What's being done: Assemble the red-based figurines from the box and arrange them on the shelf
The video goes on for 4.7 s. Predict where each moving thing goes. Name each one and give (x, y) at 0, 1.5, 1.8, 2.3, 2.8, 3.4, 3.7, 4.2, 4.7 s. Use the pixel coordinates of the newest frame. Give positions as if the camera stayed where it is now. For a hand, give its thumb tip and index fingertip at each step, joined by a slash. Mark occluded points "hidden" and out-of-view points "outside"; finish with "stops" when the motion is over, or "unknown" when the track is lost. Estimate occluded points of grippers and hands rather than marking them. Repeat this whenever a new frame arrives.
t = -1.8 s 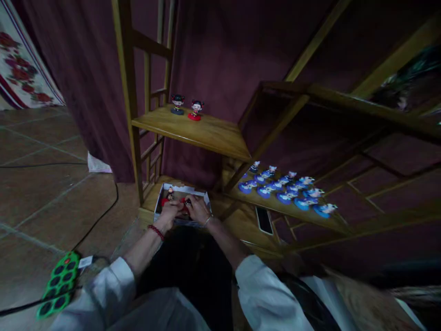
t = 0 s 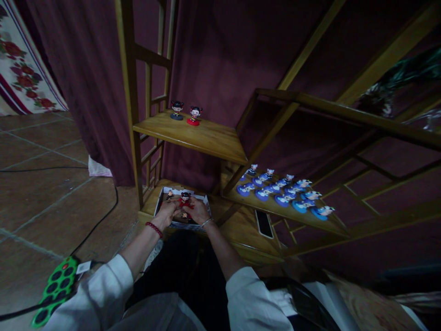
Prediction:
red-based doll figurine: (185, 199) (185, 192) (186, 188) (190, 174) (202, 141) (212, 121) stops
left hand: (183, 203)/(183, 200) (185, 202)/(186, 195) (185, 198)/(187, 191) (188, 187)/(188, 178) (197, 157)/(198, 150) (203, 131)/(205, 129) (203, 133)/(206, 130) (216, 135)/(212, 134) (215, 133)/(211, 133)
right hand: (185, 208)/(185, 203) (182, 200)/(183, 197) (182, 198)/(184, 193) (185, 187)/(186, 181) (196, 157)/(198, 151) (207, 131)/(211, 129) (208, 127)/(214, 127) stops

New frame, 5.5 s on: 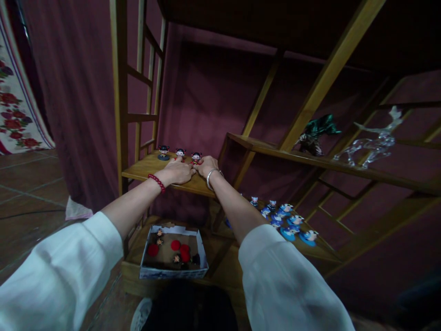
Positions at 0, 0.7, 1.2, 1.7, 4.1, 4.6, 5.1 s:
left hand: (196, 171)/(193, 174) (194, 167)/(190, 169) (194, 185)/(196, 187) (188, 211)/(193, 208) unknown
right hand: (194, 167)/(197, 166) (199, 167)/(201, 168) (199, 181)/(192, 176) (196, 212)/(186, 202) (185, 253)/(184, 252) (186, 250)/(184, 248) (188, 247)/(189, 243)

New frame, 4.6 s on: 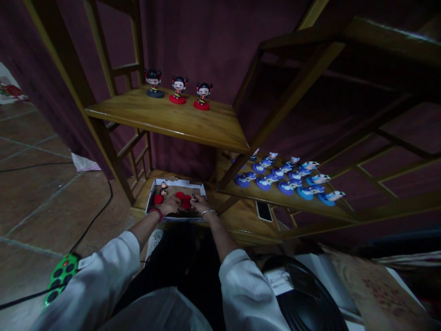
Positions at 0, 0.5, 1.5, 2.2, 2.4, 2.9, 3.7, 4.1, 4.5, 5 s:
left hand: (181, 208)/(184, 210) (184, 207)/(184, 206) (186, 202)/(186, 200) unknown
right hand: (190, 201)/(189, 199) (193, 198)/(194, 195) (194, 197)/(193, 195) (193, 196)/(194, 195) (193, 195)/(193, 193) (190, 197)/(191, 190) (186, 196)/(188, 191) (186, 196)/(187, 194) (186, 195)/(188, 193) (186, 197)/(188, 190)

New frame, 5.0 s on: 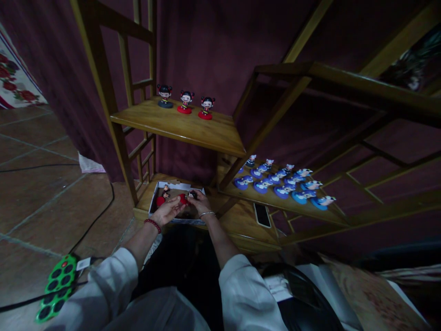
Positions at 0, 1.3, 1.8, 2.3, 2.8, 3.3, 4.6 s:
black-haired doll figurine: (192, 195) (189, 197) (189, 197) (189, 198) (188, 195) (186, 192) (185, 189)

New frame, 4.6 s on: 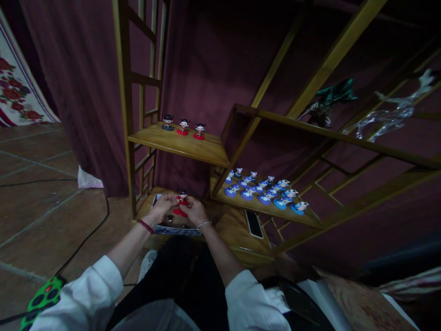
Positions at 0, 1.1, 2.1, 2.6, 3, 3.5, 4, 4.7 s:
black-haired doll figurine: (183, 197) (186, 182) (205, 139) (207, 135) (209, 134) (213, 133) stops
round red figurine base: (182, 202) (185, 190) (203, 147) (206, 143) (208, 141) (211, 140) stops
left hand: (182, 201)/(181, 199) (184, 193)/(185, 187) (200, 151)/(200, 150) (201, 147)/(204, 145) (204, 146)/(206, 142) (203, 142)/(209, 144) stops
right hand: (180, 206)/(180, 200) (181, 194)/(182, 188) (197, 153)/(197, 147) (201, 148)/(203, 143) (203, 146)/(208, 142) (208, 143)/(214, 142) (206, 142)/(215, 140) (211, 143)/(214, 141)

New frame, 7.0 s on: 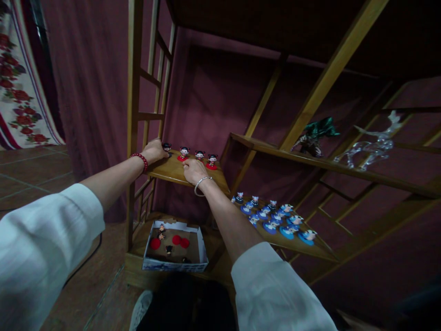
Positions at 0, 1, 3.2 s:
left hand: (169, 156)/(165, 147) (176, 161)/(183, 159) (190, 165)/(197, 164)
right hand: (186, 168)/(181, 166) (184, 165)/(182, 165) (198, 166)/(198, 168)

